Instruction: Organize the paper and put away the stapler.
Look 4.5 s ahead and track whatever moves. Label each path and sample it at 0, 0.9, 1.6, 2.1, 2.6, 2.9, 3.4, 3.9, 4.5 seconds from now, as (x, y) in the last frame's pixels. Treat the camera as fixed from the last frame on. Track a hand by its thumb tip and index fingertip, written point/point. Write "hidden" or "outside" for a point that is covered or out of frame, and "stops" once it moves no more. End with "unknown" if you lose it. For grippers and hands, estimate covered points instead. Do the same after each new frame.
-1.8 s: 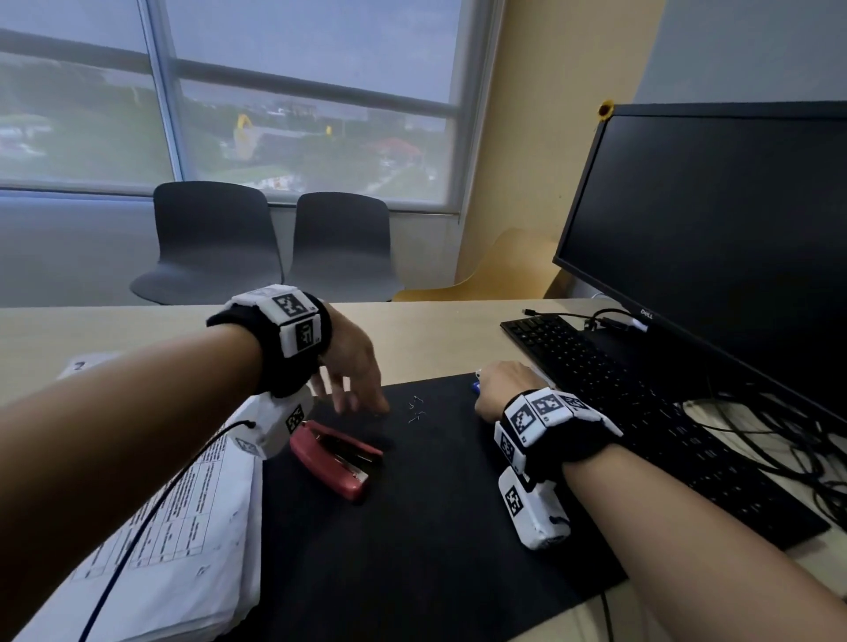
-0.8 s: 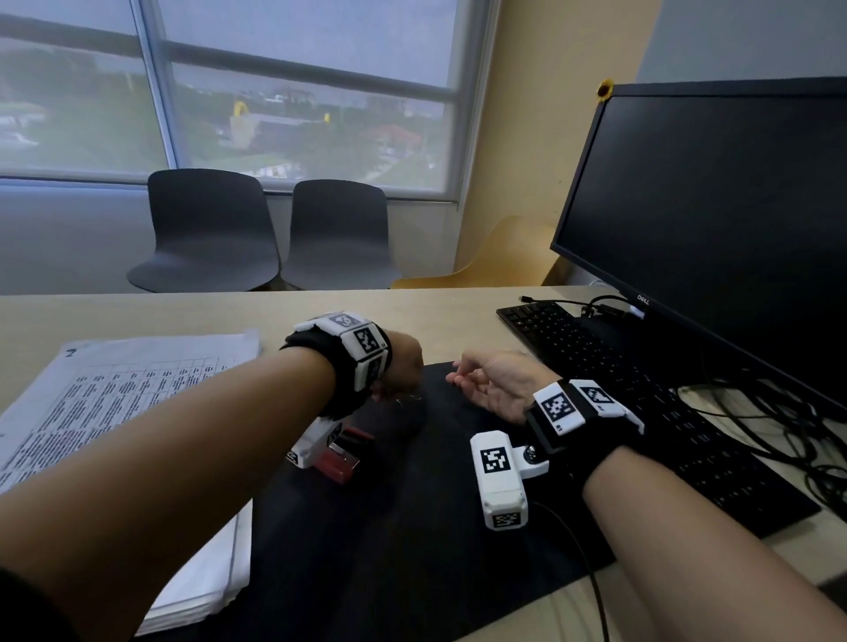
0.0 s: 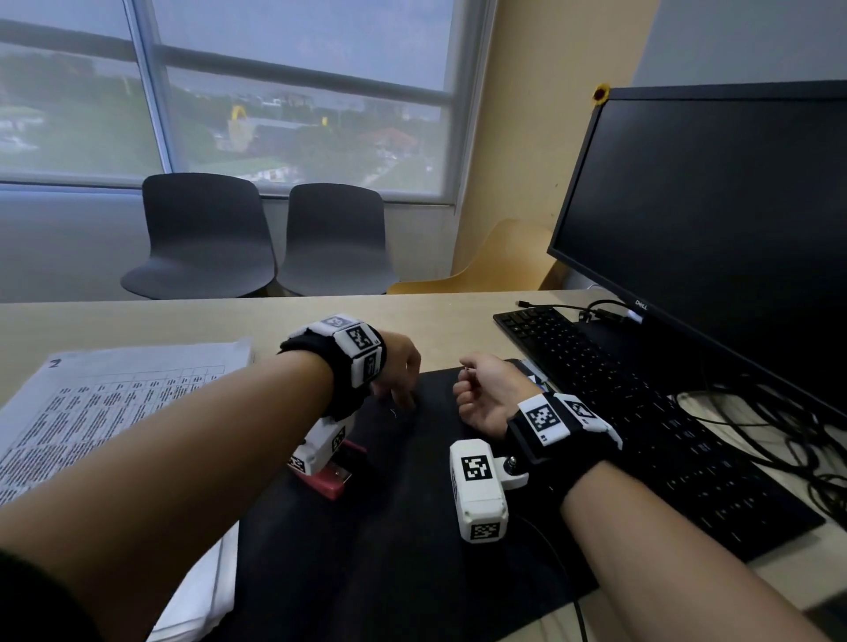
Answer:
left hand: (415, 410)/(407, 390) (439, 374)/(447, 383) (391, 403)/(398, 399) (414, 373)/(422, 383) (441, 395)/(453, 392) (406, 393)/(393, 399) (413, 393)/(405, 398) (446, 386)/(441, 392) (270, 468)/(299, 430)
right hand: (459, 365)/(466, 374) (451, 363)/(418, 378) (453, 364)/(434, 393) (455, 365)/(433, 395) (447, 374)/(421, 386) (460, 362)/(428, 396) (459, 367)/(433, 398) (458, 365)/(426, 396) (457, 379)/(469, 394)

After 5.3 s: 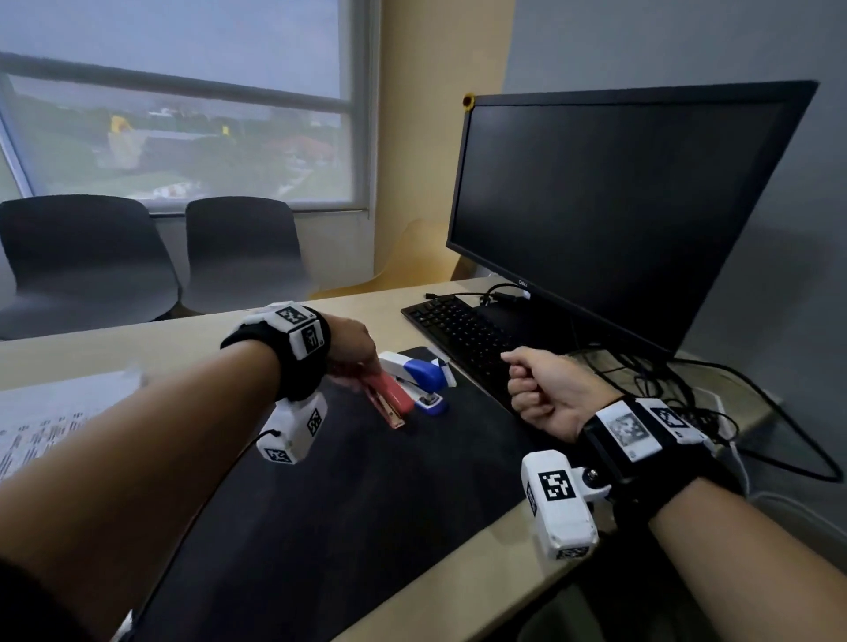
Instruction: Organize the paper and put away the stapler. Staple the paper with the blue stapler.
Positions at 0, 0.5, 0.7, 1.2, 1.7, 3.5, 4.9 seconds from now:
red stapler: (381, 393) (391, 392) (408, 404) (404, 410) (366, 403) (377, 399) (377, 399)
stack of printed paper: (53, 430) (53, 430) (53, 430) (53, 430) (53, 430) outside (22, 346)
left hand: (377, 377)/(376, 380) (408, 362)/(397, 369) (424, 368)/(406, 376) (413, 423)/(389, 397) (341, 414)/(332, 418) outside outside
right hand: (501, 357)/(520, 371) (625, 391)/(634, 412) (786, 471)/(799, 514) (687, 410)/(677, 449) (361, 393)/(385, 388) (67, 428)/(91, 417) (74, 173)/(138, 150)

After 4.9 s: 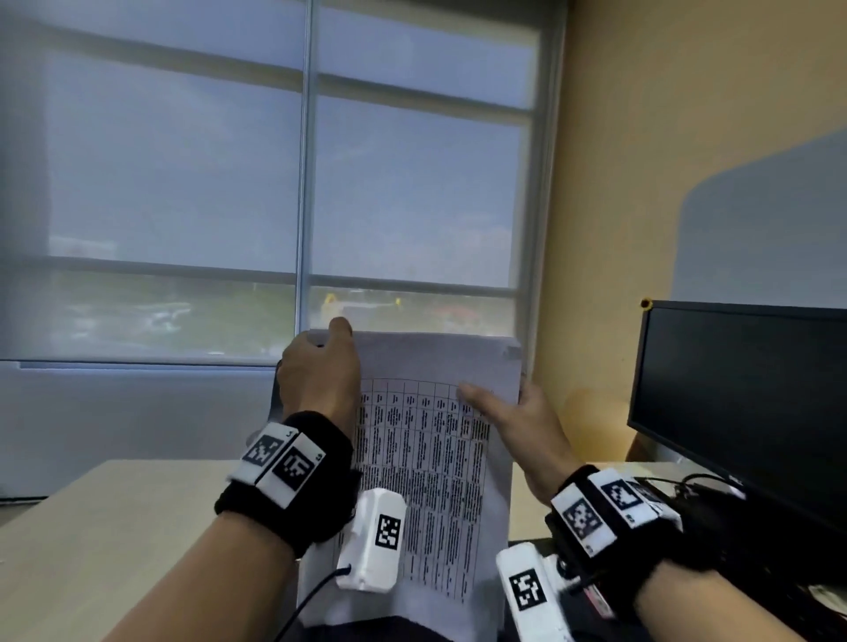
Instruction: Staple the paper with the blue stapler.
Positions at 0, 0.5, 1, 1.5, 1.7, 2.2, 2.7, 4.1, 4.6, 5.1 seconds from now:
blue and white stapler: (627, 577) (627, 577) (627, 577) (618, 566) (613, 554) (453, 251) (344, 294) (580, 490) (631, 566) (631, 566)
stack of printed paper: (417, 477) (436, 475) (438, 451) (434, 462) (436, 463) (424, 465) (426, 477) (416, 463) (419, 461) (428, 528)
left hand: (336, 317)/(345, 350) (387, 369)/(388, 371) (376, 349)/(369, 377) (376, 360)/(378, 375) (372, 364)/(378, 373) (370, 365)/(375, 376) (365, 360)/(372, 374) (384, 434)/(386, 437) (383, 435)/(386, 433) (375, 472)/(363, 471)
right hand: (461, 385)/(477, 369) (476, 396)/(475, 391) (543, 359)/(507, 391) (592, 539)/(633, 556) (594, 534)/(627, 556) (468, 219)/(464, 231) (337, 269)/(351, 279) (563, 479)/(571, 474) (587, 507)/(612, 516) (503, 483)/(488, 490)

